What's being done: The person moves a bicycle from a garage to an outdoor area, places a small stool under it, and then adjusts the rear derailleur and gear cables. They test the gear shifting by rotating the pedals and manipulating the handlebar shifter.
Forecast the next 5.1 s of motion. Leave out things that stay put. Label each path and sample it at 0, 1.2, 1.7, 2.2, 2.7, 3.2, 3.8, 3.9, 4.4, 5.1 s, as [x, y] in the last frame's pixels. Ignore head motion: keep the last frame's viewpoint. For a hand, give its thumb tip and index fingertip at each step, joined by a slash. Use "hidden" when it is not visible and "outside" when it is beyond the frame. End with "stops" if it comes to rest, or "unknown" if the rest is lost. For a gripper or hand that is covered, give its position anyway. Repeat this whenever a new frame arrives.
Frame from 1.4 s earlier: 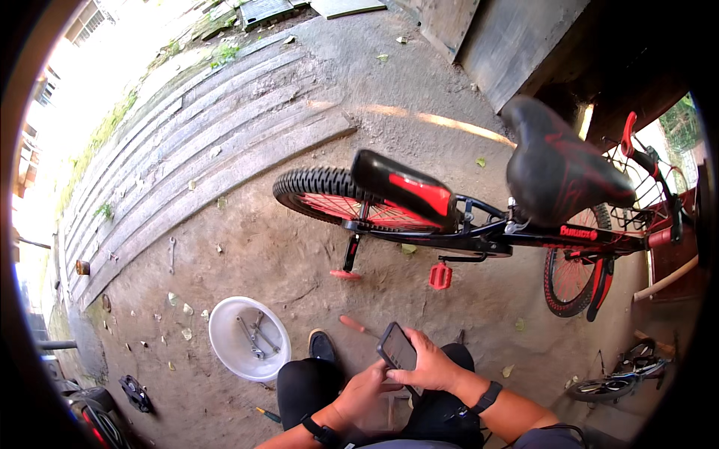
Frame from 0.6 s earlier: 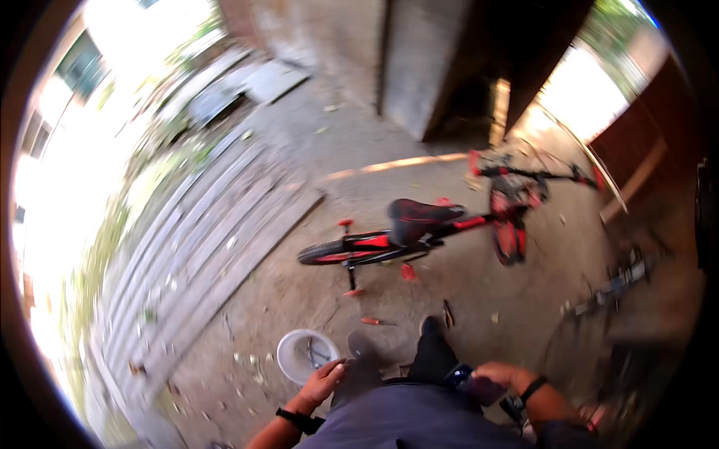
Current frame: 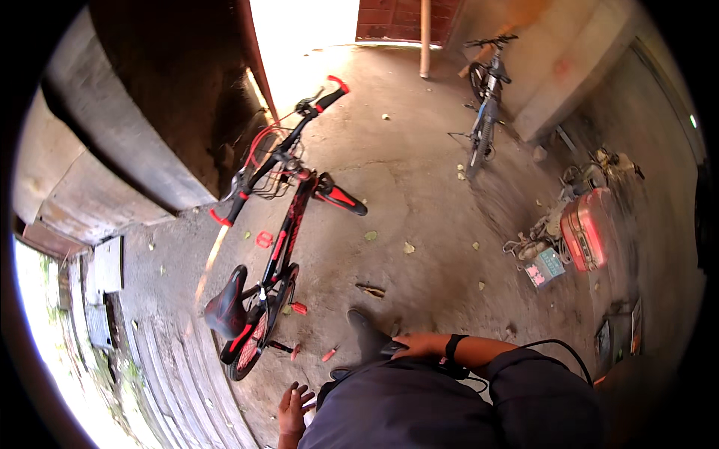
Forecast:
left hand: [294, 390]/[295, 383] [288, 371]/[290, 362] [316, 345]/[313, 339] [357, 275]/[350, 272] [418, 182]/[412, 184] [442, 121]/[436, 125] [438, 75]/[431, 80] [435, 69]/[429, 73] [456, 47]/[451, 48] [463, 54]/[459, 53]
right hand: [392, 358]/[392, 340] [403, 386]/[398, 368] [430, 366]/[424, 364] [457, 339]/[453, 331] [486, 264]/[485, 262] [501, 190]/[501, 190] [504, 118]/[504, 122] [500, 113]/[501, 117] [500, 89]/[504, 102] [501, 94]/[494, 105]

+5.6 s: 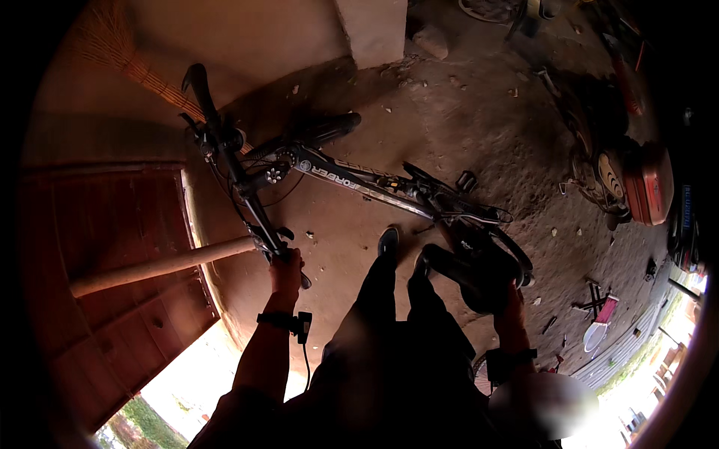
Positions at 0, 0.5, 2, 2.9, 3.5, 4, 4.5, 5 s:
black and blue bicycle: [391, 194] [388, 188] [363, 289] [376, 291] [471, 304] [535, 314] [573, 310] [603, 309]
left hand: [297, 250]/[291, 246] [289, 240]/[286, 247] [266, 227]/[266, 217] [493, 158]/[508, 157] [643, 251]/[650, 255] [672, 276]/[676, 276] [682, 278]/[686, 278] [690, 274]/[693, 271]
right hand: [517, 278]/[503, 270] [512, 287]/[504, 278] [308, 410]/[313, 399] [287, 392]/[295, 377] [323, 396]/[333, 378] [398, 405]/[398, 379] [469, 407]/[463, 380] [537, 395]/[526, 373]

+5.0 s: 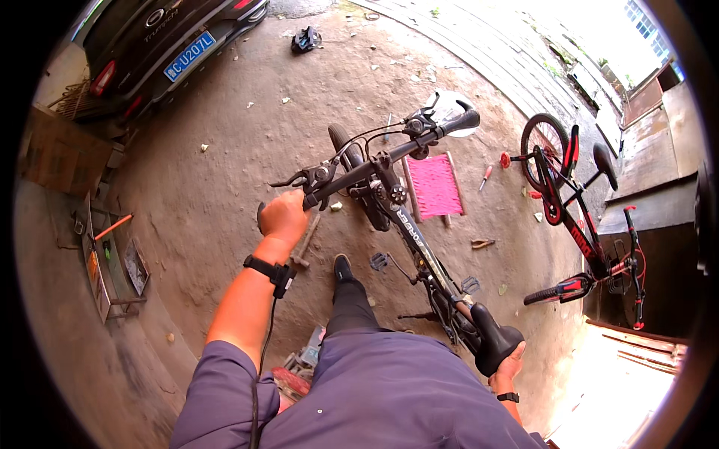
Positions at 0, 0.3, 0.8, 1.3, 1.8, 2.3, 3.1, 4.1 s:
black and blue bicycle: [420, 247] [392, 195] [354, 163] [342, 150] [297, 125] [274, 96] [293, 40] outside
left hand: [305, 207]/[298, 203] [291, 177]/[282, 174] [262, 159]/[252, 163] [249, 150]/[240, 155] [214, 123]/[207, 125] [208, 73]/[204, 69] [264, 3]/outside outside
right hand: [525, 342]/[511, 343] [513, 303]/[501, 309] [477, 261]/[472, 273] [460, 239]/[455, 251] [423, 209]/[432, 230] [380, 189]/[383, 206] [324, 131]/[327, 149] [353, 37]/[350, 53]

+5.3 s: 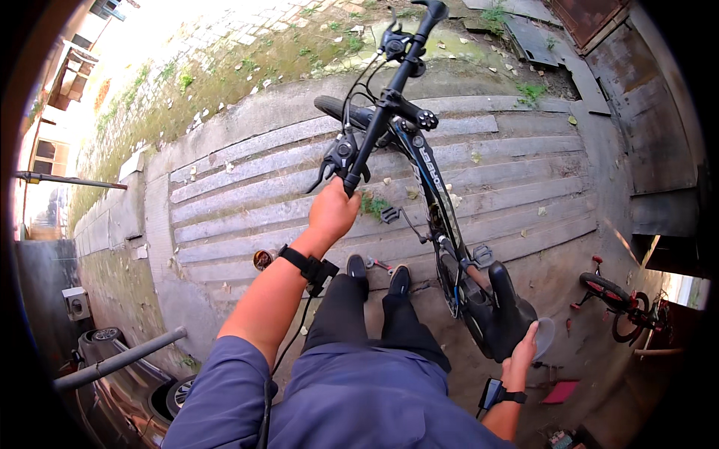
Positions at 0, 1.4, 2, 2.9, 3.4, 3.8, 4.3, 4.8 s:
black and blue bicycle: [438, 202] [294, 111] [300, 115] [423, 166] stops
left hand: [358, 194]/[345, 189] [229, 202]/[227, 211] [232, 210]/[231, 220] [255, 196]/[245, 186] [322, 174]/[324, 163] [403, 210]/[407, 196] [512, 307]/[518, 294] [541, 340]/[545, 329]
right hand: [538, 322]/[524, 320] [410, 47]/[423, 65] [418, 63]/[426, 77] [491, 185]/[486, 200] [475, 315]/[465, 320] [462, 377]/[451, 375] [450, 436]/[442, 431] [506, 441]/[500, 438]

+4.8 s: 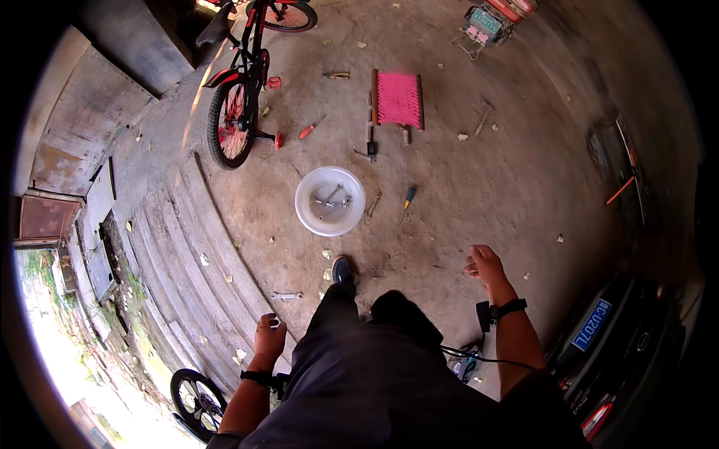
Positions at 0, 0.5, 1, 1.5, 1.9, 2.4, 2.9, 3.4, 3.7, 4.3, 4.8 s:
pink woven folding stool: [398, 100] [398, 100] [398, 109] [391, 81] [326, 142] [212, 359] [196, 396] [193, 371] [163, 356] [140, 349] [140, 337]
left hand: [282, 325]/[272, 316] [336, 288]/[323, 289] [421, 292]/[411, 303] [444, 301]/[440, 311] [359, 296]/[355, 302] [248, 373]/[248, 362] [228, 399]/[231, 398] [219, 373]/[236, 379] [167, 348]/[184, 353] [121, 338]/[130, 338] [121, 343]/[121, 336]
right hand: [470, 248]/[469, 250] [446, 130]/[447, 134] [423, 128]/[423, 137] [410, 80]/[417, 85] [364, 106]/[363, 100] [193, 315]/[192, 309] [123, 291]/[124, 285] [86, 305]/[88, 303] [76, 313]/[78, 311] [89, 355]/[91, 354] [105, 376]/[105, 373]

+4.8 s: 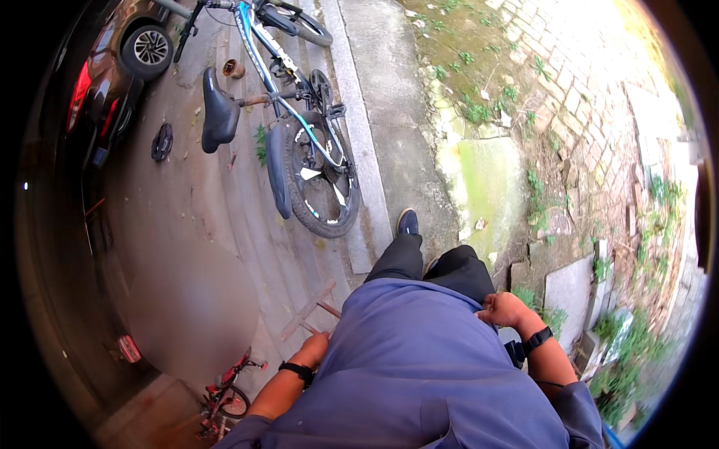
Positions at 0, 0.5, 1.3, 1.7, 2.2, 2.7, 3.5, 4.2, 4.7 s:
pink woven folding stool: [320, 318] [403, 307] [464, 250] [493, 209] [549, 190] [503, 193] [461, 127] [452, 137] [452, 137]
left hand: [328, 340]/[330, 342] [428, 325]/[423, 326] [512, 258]/[508, 266] [540, 206]/[539, 221] [563, 176]/[567, 188] [538, 166]/[542, 170] [469, 155]/[473, 156] [424, 226]/[421, 229] [365, 189]/[358, 195]
right hand: [476, 318]/[488, 313] [541, 220]/[545, 216] [527, 110]/[524, 115] [499, 64]/[498, 69] [482, 47]/[480, 45] [411, 97]/[412, 91] [389, 137]/[388, 135] [382, 134]/[375, 135] [364, 130]/[347, 129]

